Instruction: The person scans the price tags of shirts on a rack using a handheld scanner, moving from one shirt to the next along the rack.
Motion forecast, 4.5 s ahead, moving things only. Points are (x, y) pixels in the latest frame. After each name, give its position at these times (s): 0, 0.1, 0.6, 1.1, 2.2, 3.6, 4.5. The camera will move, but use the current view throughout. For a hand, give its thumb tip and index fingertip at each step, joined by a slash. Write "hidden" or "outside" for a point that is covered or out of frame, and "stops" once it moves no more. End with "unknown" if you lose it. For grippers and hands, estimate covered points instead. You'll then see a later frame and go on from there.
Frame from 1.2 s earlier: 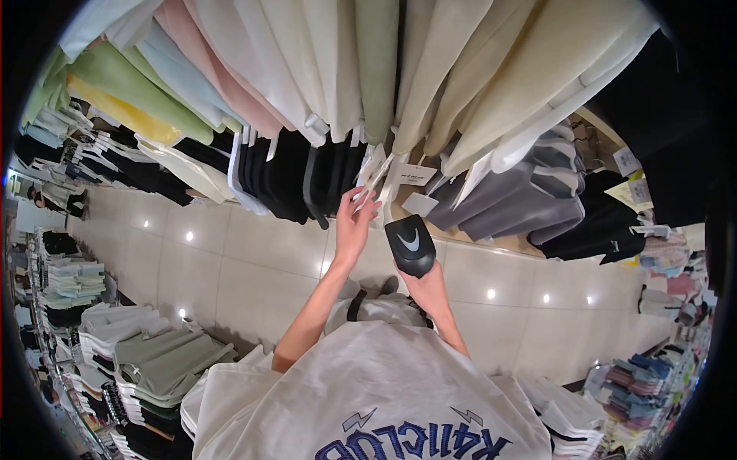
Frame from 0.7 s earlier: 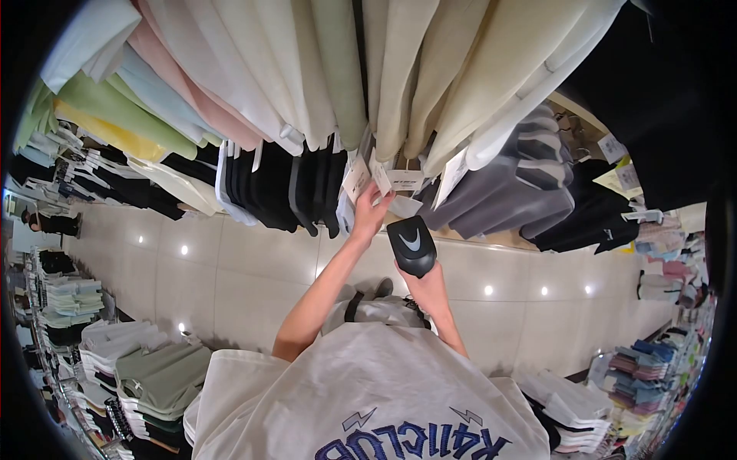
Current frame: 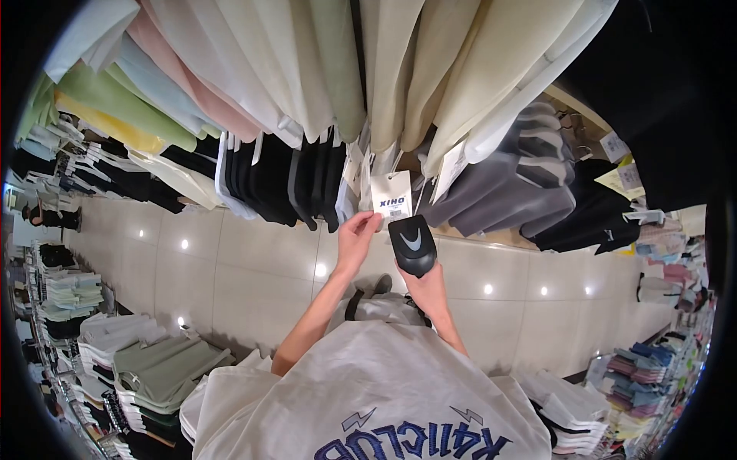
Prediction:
black handheld barcode scanner: (412, 244) (411, 244) (406, 249) (405, 250) (435, 247) (405, 272) (425, 265)
white XIHO price tag: (391, 194) (389, 196) (388, 200) (384, 199) (374, 174) stops
narrow white barcode tag: hidden hidden hidden hidden (400, 205) (381, 222) (398, 175)
left hand: (378, 216)/(379, 216) (373, 217)/(377, 215) (373, 223)/(377, 220) (375, 225)/(376, 217) (415, 212)/(400, 191) (368, 210)/(407, 211) (391, 242)/(380, 226)
right hand: (399, 264)/(404, 257) (398, 265)/(403, 258) (392, 270)/(396, 260) (390, 270)/(395, 261) (420, 263)/(425, 258) (401, 294)/(405, 285) (416, 286)/(421, 280)

